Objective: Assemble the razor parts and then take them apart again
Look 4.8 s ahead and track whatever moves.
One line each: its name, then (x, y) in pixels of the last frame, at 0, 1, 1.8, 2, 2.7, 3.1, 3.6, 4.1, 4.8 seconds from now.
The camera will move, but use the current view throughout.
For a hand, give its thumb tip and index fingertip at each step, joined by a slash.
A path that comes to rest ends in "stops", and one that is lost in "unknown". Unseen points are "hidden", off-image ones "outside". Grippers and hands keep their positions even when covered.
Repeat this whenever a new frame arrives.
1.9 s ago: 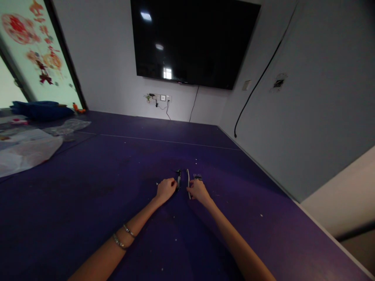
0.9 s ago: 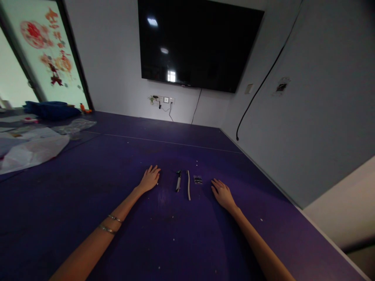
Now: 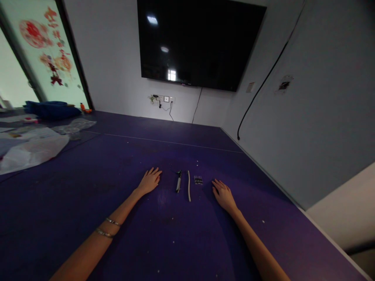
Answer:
black and silver razor handle: (178, 183) (179, 186) (168, 177) (170, 179) (170, 182) (171, 183) (171, 181) (176, 177) (176, 177)
dark razor blade cartridge: (178, 173) hidden (173, 169) (175, 173) (176, 175) (177, 176) (184, 177) stops
left hand: (159, 177)/(162, 172) (183, 177)/(182, 179) (172, 170)/(174, 173) (172, 171)/(175, 175) (174, 172)/(175, 178) (175, 173)/(175, 179) (175, 171)/(177, 177) (181, 171)/(182, 172) (183, 173)/(179, 171)

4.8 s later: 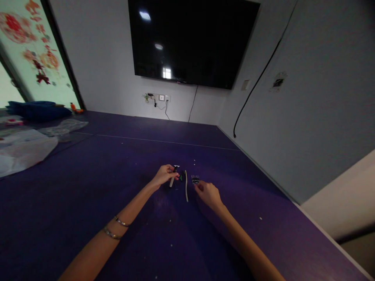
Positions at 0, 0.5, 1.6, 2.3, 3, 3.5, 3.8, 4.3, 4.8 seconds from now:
white toothbrush: (186, 186) (188, 185) (199, 170) (196, 175) (197, 174) (199, 172) (200, 172) (199, 175) (200, 171)
left hand: (179, 174)/(175, 171) (183, 176)/(177, 174) (186, 180)/(180, 176) (187, 182)/(182, 178) stops
right hand: (196, 185)/(198, 189) (189, 186)/(190, 190) (207, 174)/(203, 171) (207, 176)/(202, 172) (208, 176)/(202, 173) stops

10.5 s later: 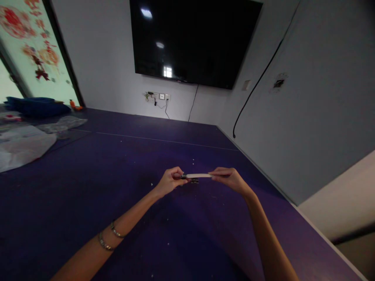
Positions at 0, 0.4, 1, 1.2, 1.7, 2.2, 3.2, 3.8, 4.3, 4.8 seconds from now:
white toothbrush: (204, 176) (203, 173) (199, 176) (202, 172) (204, 169) (196, 183) (195, 184) (196, 182) (191, 184) (188, 189)
left hand: (188, 182)/(183, 178) (188, 182)/(183, 178) (189, 183)/(183, 179) (189, 183)/(182, 180) (184, 175)/(182, 173) (183, 173)/(185, 174) (183, 174)/(184, 174) (184, 177)/(186, 175) stops
right hand: (213, 178)/(208, 174) (211, 177)/(207, 173) (209, 178)/(204, 173) (212, 174)/(207, 170) (211, 183)/(207, 175) (200, 200)/(198, 188) (197, 201)/(195, 189) (195, 201)/(195, 188) (191, 203)/(191, 190) (187, 207)/(188, 194)

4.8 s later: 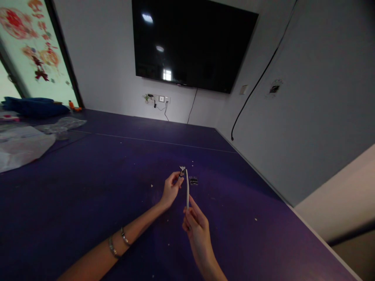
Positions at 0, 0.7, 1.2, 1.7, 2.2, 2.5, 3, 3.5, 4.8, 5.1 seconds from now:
black and silver razor handle: (180, 176) (179, 176) (181, 177) (182, 179) (181, 183) (181, 182) (180, 183) (182, 180) stops
white toothbrush: (188, 190) (204, 174) (201, 175) (199, 174) (194, 175) (194, 176) (199, 173) (193, 180) (190, 185) (191, 184)
left hand: (184, 178)/(184, 175) (184, 175)/(185, 180) (186, 177)/(187, 182) (185, 177)/(191, 182) (183, 178)/(186, 186) stops
right hand: (187, 208)/(187, 195) (210, 174)/(209, 186) (206, 173)/(206, 185) (204, 174)/(204, 184) (199, 176)/(199, 188) (199, 177)/(199, 189) (203, 173)/(202, 186) (195, 189)/(192, 193) (191, 195)/(188, 199) (192, 195)/(189, 198)

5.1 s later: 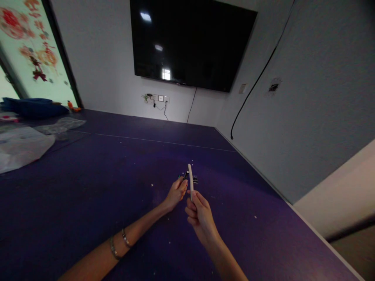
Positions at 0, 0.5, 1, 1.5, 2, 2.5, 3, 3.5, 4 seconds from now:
black and silver razor handle: (184, 180) (183, 178) (181, 176) (181, 178) (178, 172) (177, 176) (178, 184) (177, 186) (176, 188)
white toothbrush: (192, 183) (189, 185) (187, 192) (191, 187) (197, 185) (197, 177) (189, 173) (185, 175) (185, 176)
left hand: (188, 179)/(185, 185) (187, 178)/(185, 183) (185, 176)/(182, 183) (187, 178)/(183, 185) (181, 172)/(181, 176) (181, 173)/(182, 176) (181, 179)/(183, 180) (178, 181)/(180, 182) (178, 182)/(180, 182)
right hand: (192, 193)/(190, 197) (189, 195)/(188, 201) (189, 198)/(186, 203) (191, 197)/(188, 201) (197, 196)/(194, 198) (199, 187)/(198, 191) (192, 173)/(193, 179) (189, 174)/(191, 180) (188, 175)/(190, 180)

